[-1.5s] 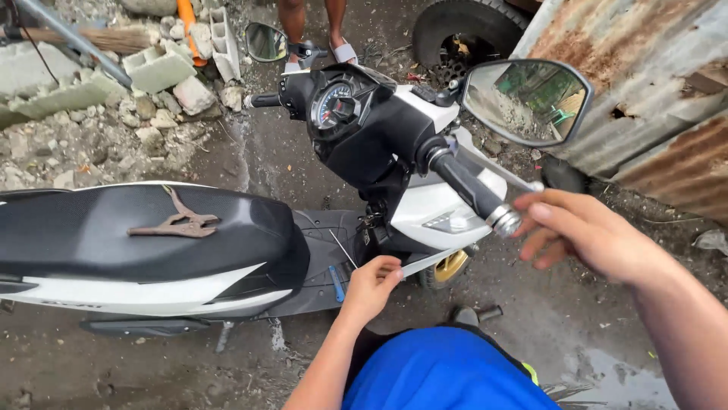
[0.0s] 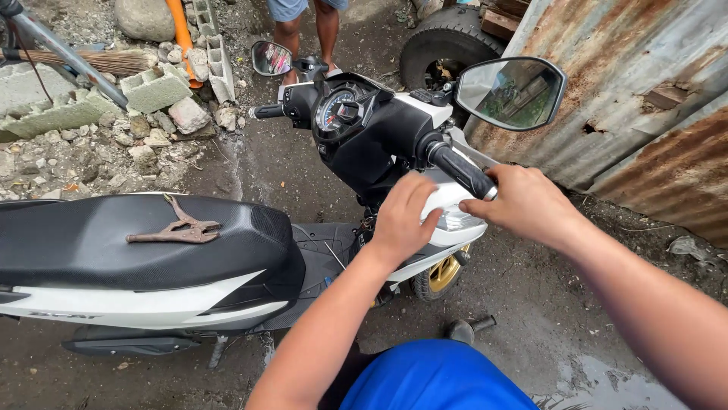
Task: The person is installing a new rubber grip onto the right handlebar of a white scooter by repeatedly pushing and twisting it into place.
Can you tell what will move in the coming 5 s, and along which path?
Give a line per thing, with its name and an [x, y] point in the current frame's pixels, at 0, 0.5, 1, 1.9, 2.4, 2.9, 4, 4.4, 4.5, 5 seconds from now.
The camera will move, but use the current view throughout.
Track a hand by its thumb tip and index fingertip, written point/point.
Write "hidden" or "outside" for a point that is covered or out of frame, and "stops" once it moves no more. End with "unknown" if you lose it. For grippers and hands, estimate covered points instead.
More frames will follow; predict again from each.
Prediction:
left hand: [443, 204]/[442, 186] [475, 166]/[480, 161] [467, 163]/[485, 148] [434, 211]/[423, 197] [458, 159]/[466, 163] [443, 186]/[457, 187] [371, 294]/[378, 297] [388, 289]/[391, 289] [402, 271]/[399, 263] [490, 155]/[489, 163]
right hand: [469, 203]/[485, 185] [476, 189]/[490, 193] [470, 194]/[488, 196] [560, 168]/[524, 204] [476, 203]/[492, 172] [532, 180]/[508, 195] [451, 176]/[447, 177] [466, 153]/[450, 169] [498, 148]/[476, 154] [475, 194]/[495, 185]

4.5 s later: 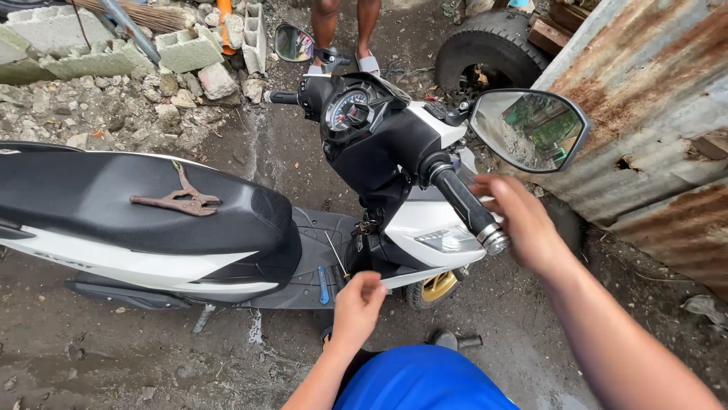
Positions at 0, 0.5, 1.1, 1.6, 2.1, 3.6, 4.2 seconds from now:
left hand: [381, 286]/[380, 278] [484, 195]/[482, 201] [495, 189]/[481, 193] [501, 195]/[484, 203] [498, 195]/[485, 204] [471, 237]/[492, 212] [477, 225]/[495, 212]
right hand: [493, 189]/[473, 187] [464, 228]/[486, 224] [470, 258]/[494, 217] [499, 252]/[501, 241] [492, 256]/[504, 235] [480, 248]/[512, 226] [486, 255]/[507, 231]

